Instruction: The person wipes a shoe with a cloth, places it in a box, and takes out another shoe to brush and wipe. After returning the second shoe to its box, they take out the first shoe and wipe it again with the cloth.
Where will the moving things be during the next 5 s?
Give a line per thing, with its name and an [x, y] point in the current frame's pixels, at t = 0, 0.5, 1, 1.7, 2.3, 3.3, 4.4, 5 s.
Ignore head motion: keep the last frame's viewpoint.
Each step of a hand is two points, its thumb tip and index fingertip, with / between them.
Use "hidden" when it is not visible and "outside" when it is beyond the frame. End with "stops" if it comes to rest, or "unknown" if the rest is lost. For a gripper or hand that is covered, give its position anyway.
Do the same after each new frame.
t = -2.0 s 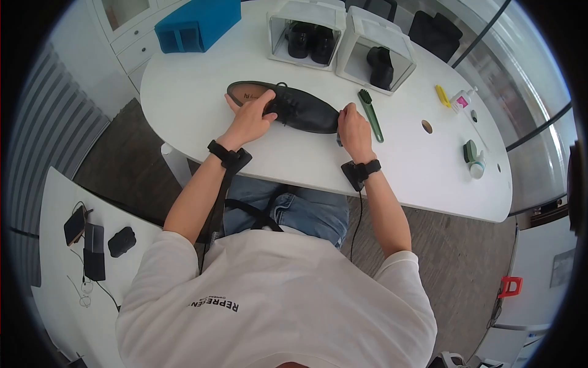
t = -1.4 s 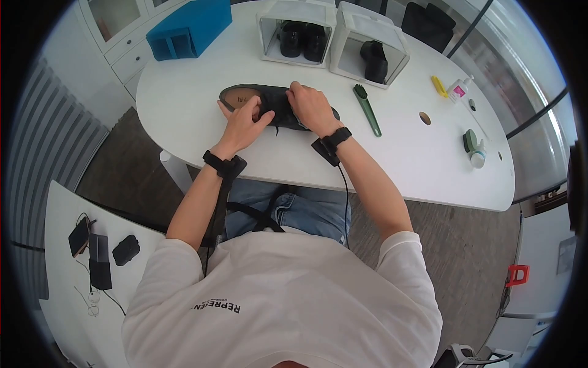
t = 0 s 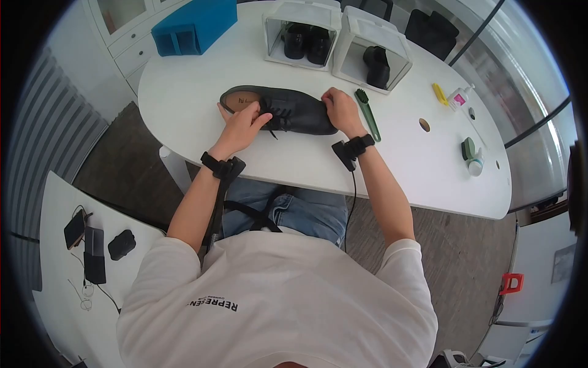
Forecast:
matte black dress shoe: [280, 109] [286, 110] [286, 112] [292, 116] [295, 124] [294, 122] [298, 129] [297, 130]
gray-blue cloth: [331, 130] [317, 130] [298, 131] [293, 118] [289, 109] [292, 90] [307, 82] [301, 82]
left hand: [269, 116]/[258, 120] [259, 106]/[260, 94] [261, 104]/[272, 90] [272, 98]/[279, 88] [272, 102]/[278, 93] [267, 115]/[282, 105] [281, 114]/[289, 104] [281, 114]/[287, 103]
right hand: [327, 99]/[326, 98] [316, 119]/[318, 118] [306, 149]/[301, 141] [300, 91]/[294, 88] [290, 113]/[281, 112] [288, 96]/[281, 91] [306, 85]/[302, 80] [301, 84]/[297, 79]

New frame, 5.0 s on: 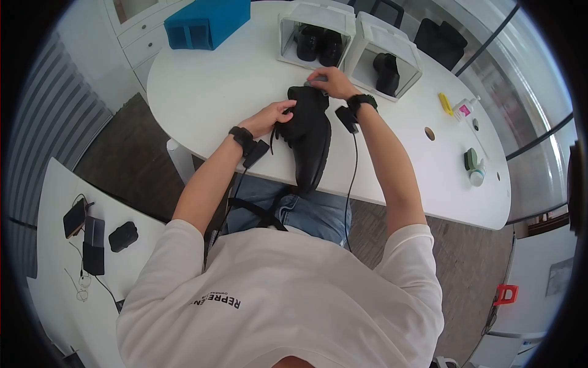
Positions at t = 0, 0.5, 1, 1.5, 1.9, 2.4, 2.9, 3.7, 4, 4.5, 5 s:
matte black dress shoe: [308, 132] [307, 136] [326, 84] [333, 81] [330, 88] [368, 92] [386, 70] [376, 63] [371, 59] [370, 69] [370, 69]
gray-blue cloth: [314, 84] [344, 125] [403, 124] [392, 128] [380, 132] stops
left hand: [293, 114]/[299, 104] [295, 116]/[304, 109] [276, 50]/[291, 57] [301, 63]/[316, 73] [286, 111]/[304, 92] [344, 113]/[344, 94] [384, 92]/[382, 80] [380, 75]/[379, 64] [377, 73]/[374, 67] [350, 75]/[352, 67] [329, 57]/[329, 42]
right hand: [314, 86]/[310, 81] [338, 117]/[333, 113] [409, 114]/[404, 113] [396, 120]/[396, 118] [380, 125]/[381, 123] stops

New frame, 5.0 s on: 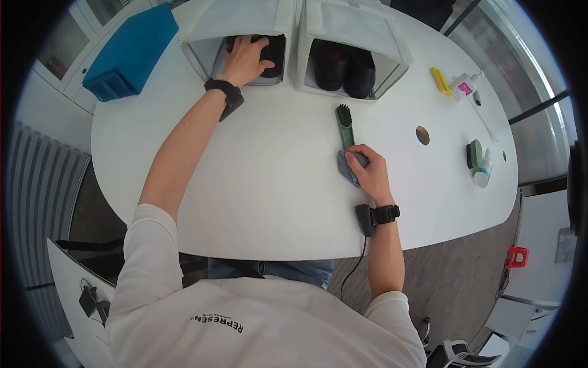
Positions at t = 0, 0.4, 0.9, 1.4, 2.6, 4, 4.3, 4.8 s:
gray-blue cloth: [350, 166] [349, 166] [350, 166] [349, 166] [379, 137] stops
glossy black thick-soled shoe: [271, 56] [263, 57] [246, 85] [181, 143] [223, 112] [223, 115] stops
green long-handled shoe brush: [346, 132] [346, 132] [346, 132] [346, 132] [345, 133] [292, 130] [296, 132] [281, 154]
left hand: [268, 64]/[264, 42] [257, 62]/[253, 42] [229, 122]/[227, 91] [209, 225]/[176, 209] [236, 95]/[242, 90] [253, 113]/[259, 113] [247, 111]/[254, 111] [248, 110]/[255, 109]
right hand: [348, 156]/[351, 153] [348, 155]/[350, 153] [350, 155]/[352, 153] [348, 154]/[350, 153] [346, 139]/[359, 140] [293, 139]/[292, 141] [297, 139]/[295, 139] [283, 160]/[284, 151]

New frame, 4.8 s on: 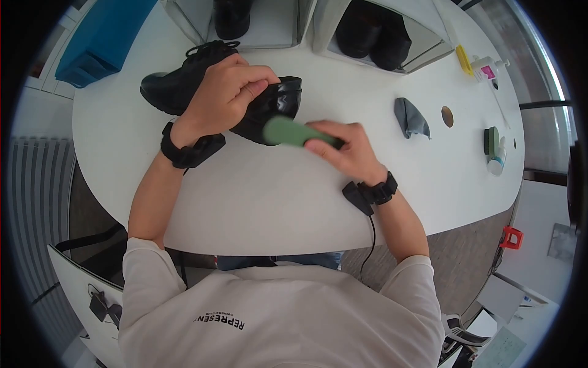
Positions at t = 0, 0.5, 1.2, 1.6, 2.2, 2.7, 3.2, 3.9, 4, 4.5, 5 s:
glossy black thick-soled shoe: [225, 96] [225, 99] [227, 93] [240, 91] [265, 120] [254, 117] [252, 110] [272, 124] [272, 128] [274, 122] [274, 135]
green long-handled shoe brush: [301, 135] [306, 136] [298, 141] [312, 148] [340, 145] [311, 175] [325, 142] [346, 127] [337, 153] [313, 187] [326, 193]
left hand: [262, 82]/[271, 82] [264, 91]/[274, 88] [255, 75]/[263, 76] [242, 66]/[255, 66] [277, 99]/[281, 99] [243, 87]/[252, 88] [230, 75]/[244, 73] [252, 109]/[259, 106] [254, 114]/[261, 111] [246, 104]/[254, 102] [230, 124]/[244, 121]
right hand: [308, 147]/[307, 134] [313, 146]/[313, 134] [309, 150]/[313, 145] [327, 153]/[321, 152] [355, 153]/[338, 153] [332, 175]/[321, 165] [335, 164]/[327, 152] [351, 156]/[336, 146] [356, 161]/[341, 153] [336, 188]/[330, 170] [342, 181]/[331, 170]

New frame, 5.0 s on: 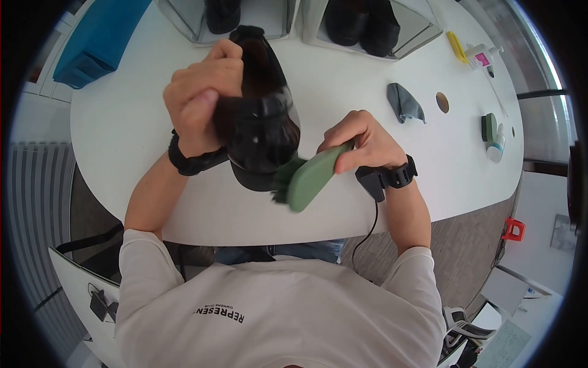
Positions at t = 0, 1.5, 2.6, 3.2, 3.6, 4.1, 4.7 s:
glossy black thick-soled shoe: [258, 110] [249, 99] [262, 107] [273, 113] [276, 100] [274, 103] [267, 95]
green long-handled shoe brush: [316, 173] [309, 170] [328, 126] [309, 119] [279, 124] [273, 133] [265, 131]
left hand: [214, 99]/[229, 100] [178, 64]/[209, 90] [198, 59]/[222, 96] [203, 67]/[210, 106] [208, 61]/[239, 89] [223, 115]/[228, 118] [203, 109]/[210, 105]
right hand: [332, 160]/[322, 151] [330, 170]/[321, 157] [346, 130]/[328, 144] [331, 123]/[315, 141] [298, 131]/[302, 136] [287, 139]/[295, 137] [287, 142]/[288, 130]

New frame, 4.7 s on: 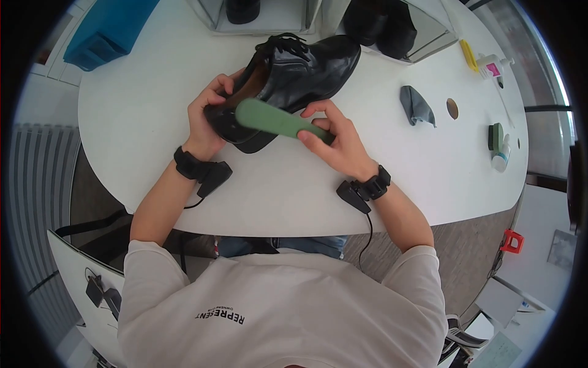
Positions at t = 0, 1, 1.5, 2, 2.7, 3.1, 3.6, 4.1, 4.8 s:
glossy black thick-soled shoe: [285, 86] [273, 85] [268, 88] [268, 85] [276, 90] [272, 88] [273, 88] [274, 86] [271, 82]
green long-handled shoe brush: [280, 122] [268, 141] [268, 157] [296, 108] [296, 131] [297, 122] [294, 136] [308, 110] [297, 120]
left hand: [220, 95]/[227, 92] [210, 84]/[210, 108] [209, 83]/[211, 107] [211, 83]/[212, 105] [222, 81]/[213, 107] [208, 83]/[223, 94] [214, 82]/[222, 95] [216, 84]/[223, 92] [204, 81]/[234, 84]
right hand: [302, 135]/[304, 122] [291, 155]/[294, 149] [292, 161]/[299, 156] [317, 124]/[319, 125] [322, 134]/[324, 134] [319, 136]/[326, 139] [317, 145]/[328, 145] [329, 127]/[340, 132] [323, 131]/[334, 137]

